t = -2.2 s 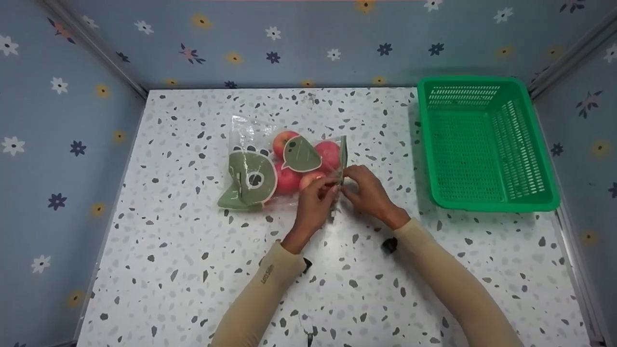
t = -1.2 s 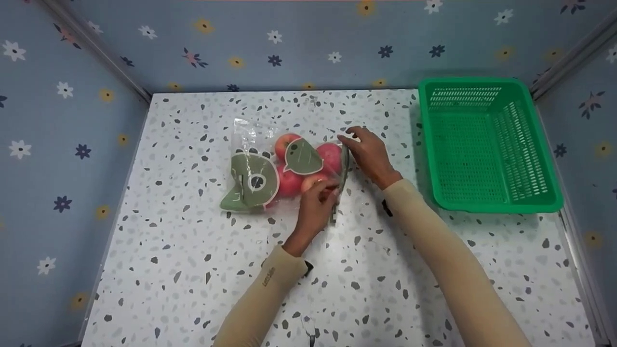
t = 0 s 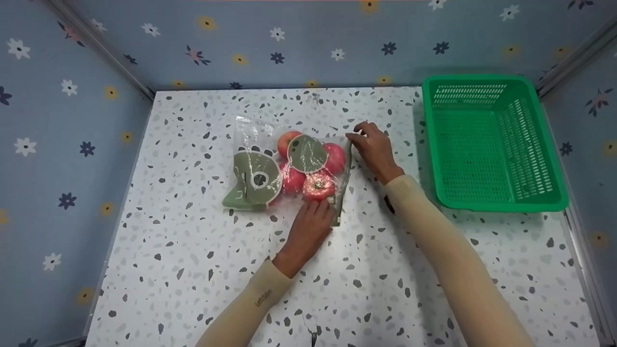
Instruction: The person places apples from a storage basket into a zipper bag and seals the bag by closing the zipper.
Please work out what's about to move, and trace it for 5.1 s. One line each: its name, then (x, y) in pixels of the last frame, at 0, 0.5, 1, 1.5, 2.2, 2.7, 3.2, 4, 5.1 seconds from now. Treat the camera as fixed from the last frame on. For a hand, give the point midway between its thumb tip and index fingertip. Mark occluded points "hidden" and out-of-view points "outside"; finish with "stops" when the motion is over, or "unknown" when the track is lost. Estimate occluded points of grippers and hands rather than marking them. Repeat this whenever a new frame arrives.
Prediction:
clear zipper bag with green dinosaur print holding apples: (291, 169) (291, 169) (293, 169) (296, 169) (297, 169) (298, 167) (301, 163) (310, 160) (325, 160)
left hand: (322, 209) (319, 208) (320, 208) (319, 210) (322, 210) (318, 211) (310, 203) (287, 181) (280, 166)
right hand: (343, 132) (345, 133) (346, 133) (353, 132) (354, 130) (357, 128) (361, 124) (369, 125) (390, 137)

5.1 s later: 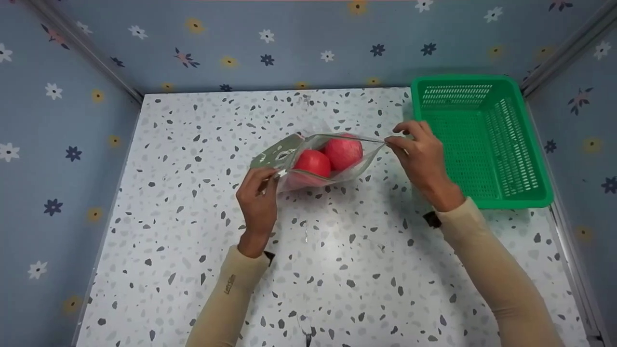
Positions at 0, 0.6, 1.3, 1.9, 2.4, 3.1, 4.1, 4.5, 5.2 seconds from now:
clear zipper bag with green dinosaur print holding apples: (316, 161) (328, 157) (341, 141) (347, 135) (347, 134) (349, 134) (356, 138) stops
left hand: (272, 168) (273, 154) (279, 126) (283, 117) (283, 120) (283, 114) (286, 109) (285, 107) (292, 106)
right hand: (380, 137) (393, 136) (414, 119) (424, 110) (423, 109) (427, 105) (439, 102) stops

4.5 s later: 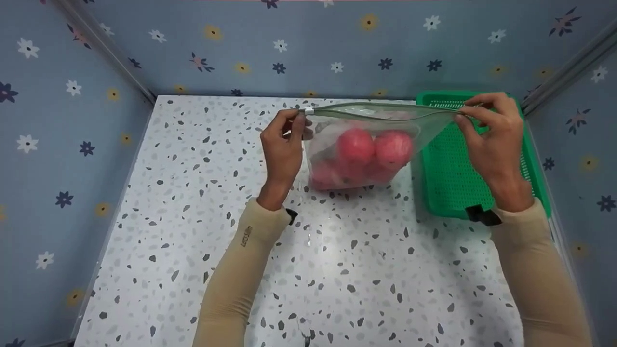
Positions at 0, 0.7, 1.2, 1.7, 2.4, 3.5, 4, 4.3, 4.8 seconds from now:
clear zipper bag with green dinosaur print holding apples: (366, 147) (368, 148) (369, 151) (373, 154) (377, 156) (375, 156) (372, 156) (369, 153) (368, 153)
left hand: (299, 113) (305, 112) (309, 113) (311, 114) (314, 116) (314, 117) (312, 116) stops
right hand: (450, 110) (448, 113) (376, 125) (321, 105) (319, 107) (333, 107) (343, 108) (354, 107) (369, 108)

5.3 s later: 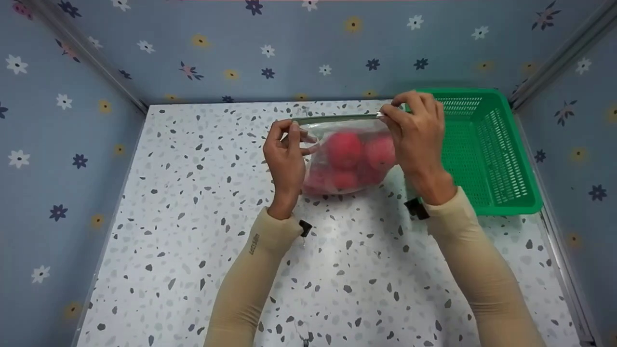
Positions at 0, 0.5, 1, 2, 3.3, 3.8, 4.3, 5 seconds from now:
clear zipper bag with green dinosaur print holding apples: (356, 153) (354, 154) (353, 154) (354, 160) (348, 199) (347, 207) stops
left hand: (292, 121) (291, 121) (288, 124) (286, 130) (292, 185) (291, 176) (294, 172) (295, 171)
right hand: (372, 109) (385, 109) (398, 110) (424, 121) (398, 219) (396, 213) (375, 173) (370, 174)

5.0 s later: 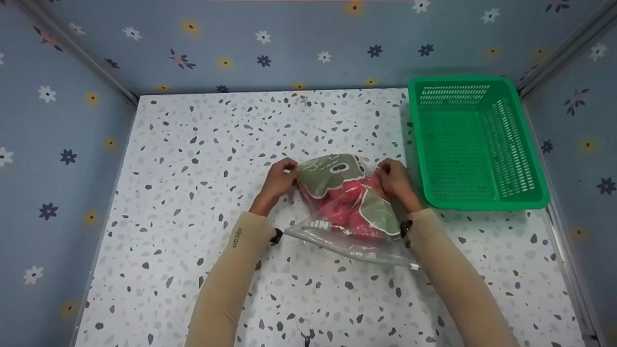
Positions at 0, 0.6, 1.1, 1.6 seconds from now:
clear zipper bag with green dinosaur print holding apples: (347, 206) (335, 187) (329, 172) (329, 172)
left hand: (294, 165) (286, 137) (279, 117) (281, 115)
right hand: (372, 167) (371, 139) (375, 120) (367, 118)

